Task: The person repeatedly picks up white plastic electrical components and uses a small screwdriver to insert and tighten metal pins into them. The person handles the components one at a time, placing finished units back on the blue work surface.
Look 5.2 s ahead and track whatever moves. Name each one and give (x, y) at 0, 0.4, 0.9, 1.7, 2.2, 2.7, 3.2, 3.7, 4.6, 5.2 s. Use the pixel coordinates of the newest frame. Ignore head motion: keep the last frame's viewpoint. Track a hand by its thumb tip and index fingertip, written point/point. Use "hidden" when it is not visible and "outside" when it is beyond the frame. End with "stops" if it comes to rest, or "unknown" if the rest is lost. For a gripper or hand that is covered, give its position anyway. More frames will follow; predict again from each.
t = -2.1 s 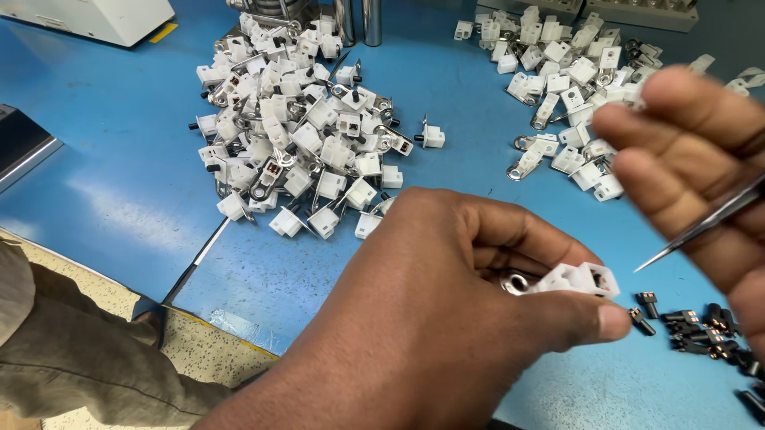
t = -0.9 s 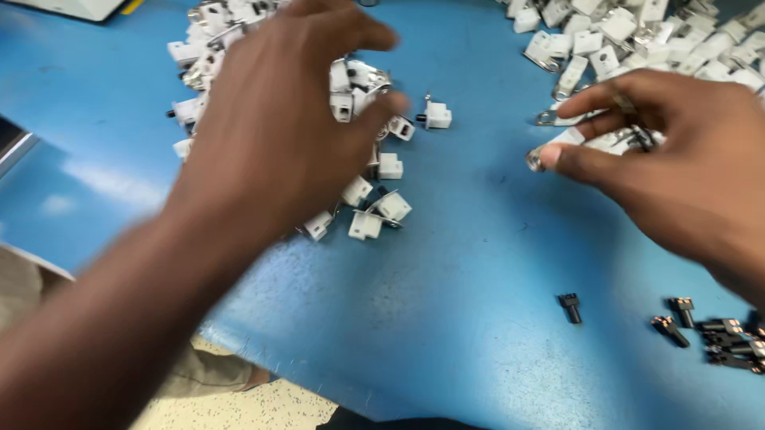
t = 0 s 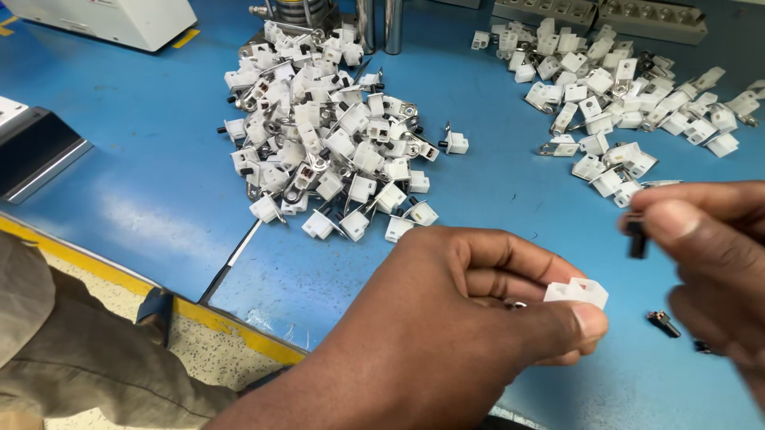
metal tweezers: (679, 216) (730, 267) (761, 266) outside (619, 184) (706, 323) (674, 290) (728, 315) outside (662, 202)
white plastic switch housing: (574, 295) (550, 312) (598, 346) (574, 409) (385, 141) hidden hidden hidden hidden hidden
white plastic switch housing: (628, 193) (628, 193) (628, 193) (628, 193) (614, 192) (623, 345) (641, 298) (592, 268) (573, 271) hidden
white plastic switch housing: (607, 183) (607, 183) (607, 183) (607, 183) (607, 183) (607, 183) (607, 183) (607, 183) (591, 198) (580, 208)
black pin with copper contacts: (637, 235) (584, 313) hidden hidden hidden hidden hidden hidden hidden hidden
left hand: (591, 321)/(578, 307) (590, 341)/(578, 316) (641, 394)/(614, 362) outside/(598, 423) (404, 162)/(412, 117) (732, 382)/(660, 349) (658, 287)/(631, 297) (652, 279)/(620, 294) (591, 282)/(585, 273) (490, 184)/(484, 130)
right hand: (637, 242)/(643, 240) (645, 269)/(623, 245) outside (740, 347)/(734, 309) (607, 207)/(635, 191) (642, 368)/(623, 340) (654, 313)/(651, 294) (661, 294)/(661, 275) (701, 131)/(675, 126) (612, 229)/(623, 243)

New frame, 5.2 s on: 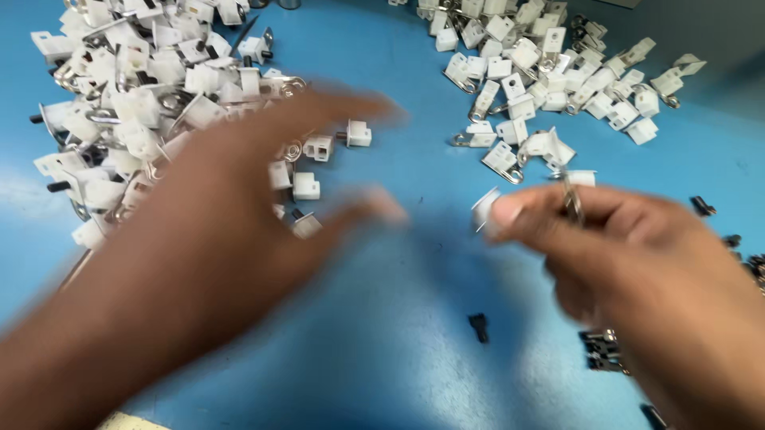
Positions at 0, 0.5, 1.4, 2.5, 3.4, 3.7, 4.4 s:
metal tweezers: (571, 201) (607, 289) (555, 265) (662, 232) (627, 179) (620, 169) (669, 346)
white plastic switch housing: (486, 211) (484, 403) (484, 333) (494, 309) (310, 146) hidden hidden
white plastic switch housing: (581, 179) (581, 179) (581, 179) (581, 179) (578, 181) (563, 185) (454, 316)
black pin with copper contacts: hidden hidden (528, 280) (487, 282) hidden hidden hidden
left hand: (367, 202)/(363, 129) outside/(459, 371) (519, 361)/(473, 315) (522, 336)/(477, 300) (325, 178)/(322, 160) (360, 153)/(345, 94) (494, 357)/(471, 333)
right hand: (521, 231)/(533, 241) (591, 328)/(626, 335) (538, 308)/(551, 287) (645, 195)/(611, 177) (596, 187)/(610, 166) (569, 214)/(583, 207) (605, 364)/(616, 336)

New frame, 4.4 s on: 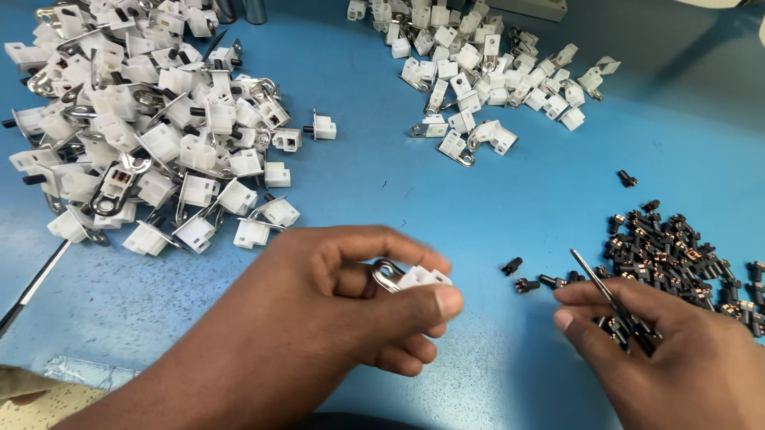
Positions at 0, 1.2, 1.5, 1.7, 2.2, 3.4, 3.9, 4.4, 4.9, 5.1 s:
metal tweezers: (613, 303) (607, 139) (581, 132) (580, 120) (588, 127) (479, 140) (533, 282) (562, 181) (530, 225) (583, 165)
white plastic switch housing: (418, 281) (454, 256) (445, 247) (453, 237) (458, 205) hidden hidden hidden hidden hidden
white plastic switch housing: (454, 147) (454, 147) (454, 147) (454, 147) (454, 147) (452, 148) (410, 269) (439, 225) (423, 233) (436, 235)
black pin with copper contacts: (527, 285) (478, 262) (473, 253) (478, 245) (489, 224) hidden hidden hidden hidden hidden
black pin with copper contacts: (512, 266) (512, 266) (512, 266) (512, 266) (512, 266) (512, 266) hidden hidden hidden (444, 239)
left hand: (448, 295)/(433, 291) (482, 275)/(474, 282) (477, 260)/(464, 270) (477, 254)/(459, 264) (484, 221)/(464, 221) (244, 117)/(225, 58) (440, 297)/(433, 296) (477, 252)/(447, 265) (449, 258)/(437, 262) (475, 265)/(455, 271)
right hand: (561, 326)/(570, 303) (618, 116)/(582, 116) (603, 127)/(574, 127) (582, 84)/(549, 97) (613, 4)/(537, 77) (461, 172)/(478, 168) (533, 297)/(523, 276) (480, 193)/(495, 183) (463, 226)/(476, 215) (570, 134)/(533, 135)

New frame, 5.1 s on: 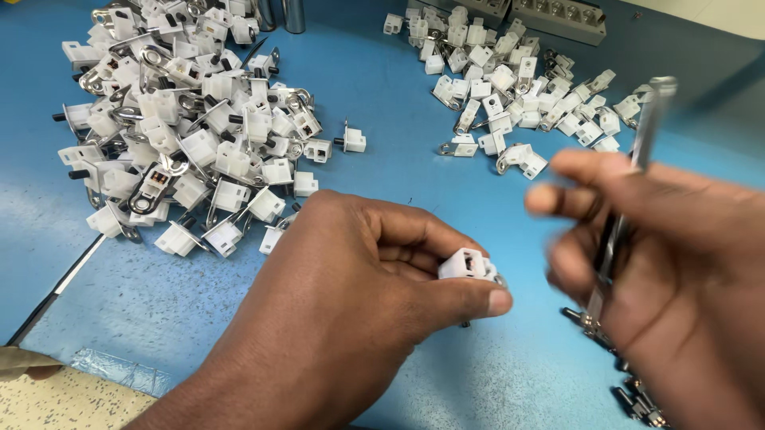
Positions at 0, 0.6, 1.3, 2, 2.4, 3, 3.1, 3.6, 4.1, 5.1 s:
metal tweezers: (622, 203) (620, 145) (552, 151) (613, 302) (592, 232) (659, 169) (643, 148) (581, 168) (540, 229) (606, 285)
white plastic switch housing: (467, 266) (483, 273) (188, 71) hidden hidden hidden hidden hidden hidden hidden
white plastic switch housing: (514, 156) (518, 158) (520, 159) (447, 288) (447, 284) (461, 277) (471, 278) (355, 189) hidden hidden
white plastic switch housing: (533, 166) (533, 166) (533, 166) (533, 166) (533, 166) (533, 166) (533, 166) (533, 166) (465, 244) (462, 314)
black pin with copper contacts: (469, 263) (484, 268) hidden hidden hidden hidden hidden hidden hidden hidden
black pin with copper contacts: (575, 318) (575, 318) (575, 318) (570, 311) (489, 282) (484, 276) (496, 277) hidden hidden hidden
left hand: (503, 299)/(480, 300) (516, 309)/(490, 317) (240, 90)/(207, 59) (494, 316)/(463, 324) (488, 321)/(458, 317) (504, 318)/(477, 314) (500, 326)/(474, 322) (367, 216)/(363, 188) (463, 270)/(441, 229) (489, 355)/(477, 346)
right hand: (611, 171)/(569, 167) (580, 151)/(554, 139) (529, 172)/(554, 158) (594, 326)/(605, 318) (534, 273)/(542, 258) (649, 155)/(628, 152) (623, 165)/(607, 149) (538, 187)/(534, 179) (503, 287)/(512, 260) (580, 304)/(584, 294)

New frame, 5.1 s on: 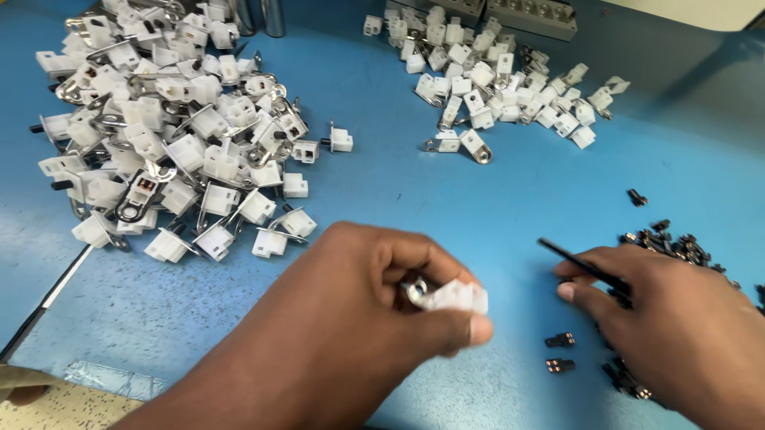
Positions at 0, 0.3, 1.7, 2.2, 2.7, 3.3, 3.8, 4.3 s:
metal tweezers: (588, 268) (653, 194) (574, 167) (534, 204) (598, 333) (624, 254) (663, 195) (634, 182)
white plastic switch housing: (454, 297) (493, 276) (308, 156) hidden hidden hidden hidden hidden
white plastic switch housing: (475, 146) (475, 146) (475, 146) (466, 199) (458, 275) (495, 275) (510, 282) (503, 281)
black pin with copper contacts: (559, 342) (559, 342) (559, 342) (559, 342) (559, 342) (535, 304) (515, 275) (505, 275)
left hand: (482, 336)/(470, 330) (517, 306)/(506, 312) (320, 193)/(322, 165) (445, 204)/(416, 217) (483, 299)/(463, 306) (539, 307)/(540, 324) (546, 325)/(524, 334) (548, 315)/(525, 336)
right hand: (565, 286)/(569, 277) (563, 233)/(558, 218) (543, 165)/(541, 153) (501, 227)/(509, 215) (556, 356)/(588, 359) (552, 288)/(543, 261) (712, 144)/(679, 127) (641, 95)/(587, 102)

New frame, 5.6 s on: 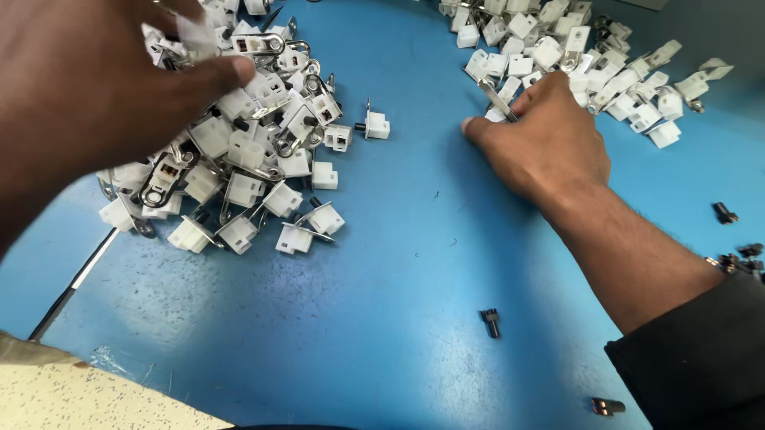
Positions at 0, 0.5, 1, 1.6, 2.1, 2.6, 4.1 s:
metal tweezers: (498, 102) (665, 286) (700, 355) (722, 321) outside outside outside
white plastic switch housing: (496, 113) (491, 254) (550, 354) (571, 347) (571, 344) (568, 354) hidden
black pin with copper contacts: hidden hidden hidden (570, 298) (577, 318) (578, 328) hidden
left hand: (232, 78)/(185, 57) (527, 277)/(494, 250) (585, 394)/(542, 332) (592, 362)/(578, 406) (618, 370)/(605, 387) (617, 375)/(612, 402) (511, 311)/(499, 293)
right hand: (480, 129)/(524, 122) (613, 329)/(626, 316) (618, 344)/(617, 309) (616, 328)/(615, 293) outside (723, 189)/(671, 171) (715, 207)/(739, 200)

